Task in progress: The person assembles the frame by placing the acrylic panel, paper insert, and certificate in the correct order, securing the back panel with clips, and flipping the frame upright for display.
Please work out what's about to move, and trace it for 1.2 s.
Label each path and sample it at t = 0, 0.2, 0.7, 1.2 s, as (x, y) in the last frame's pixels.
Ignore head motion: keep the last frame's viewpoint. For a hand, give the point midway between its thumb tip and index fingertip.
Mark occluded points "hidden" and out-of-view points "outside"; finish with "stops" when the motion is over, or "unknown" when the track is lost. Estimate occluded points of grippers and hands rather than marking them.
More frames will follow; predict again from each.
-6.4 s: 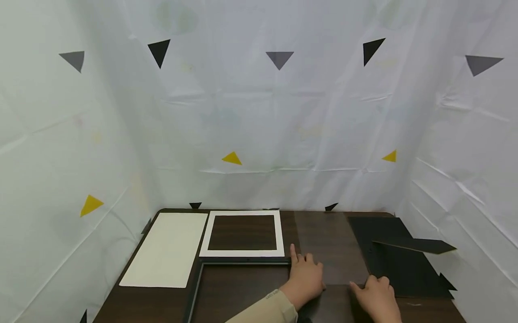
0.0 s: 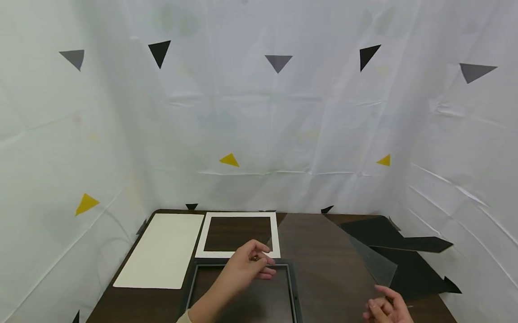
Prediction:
clear acrylic panel: (328, 265) (321, 266) (299, 280) (306, 286)
left hand: (273, 252) (259, 265) (240, 297) (195, 296)

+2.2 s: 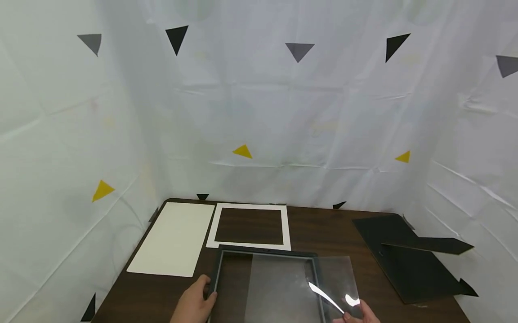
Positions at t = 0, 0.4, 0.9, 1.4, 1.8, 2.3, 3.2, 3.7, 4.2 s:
clear acrylic panel: (301, 292) (305, 291) (303, 290) (292, 287) (284, 286) stops
black picture frame: (267, 288) (278, 288) stops
left hand: (219, 283) (232, 276) (235, 273) (236, 272) (236, 272) (236, 276) (234, 279) (233, 276) (213, 238)
right hand: (343, 299) (344, 297) (342, 294) (330, 290) (323, 287) (328, 288) stops

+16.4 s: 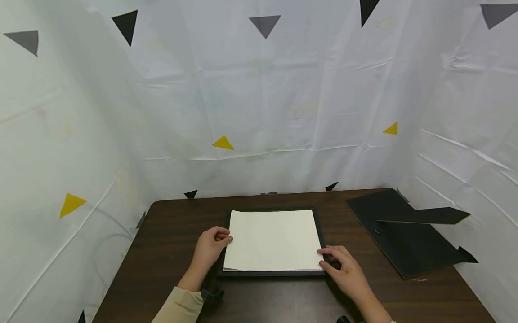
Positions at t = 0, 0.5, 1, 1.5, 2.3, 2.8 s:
left hand: (235, 233) (233, 231) (234, 256) stops
right hand: (317, 251) (320, 248) (322, 248) (330, 245) (430, 235) unknown

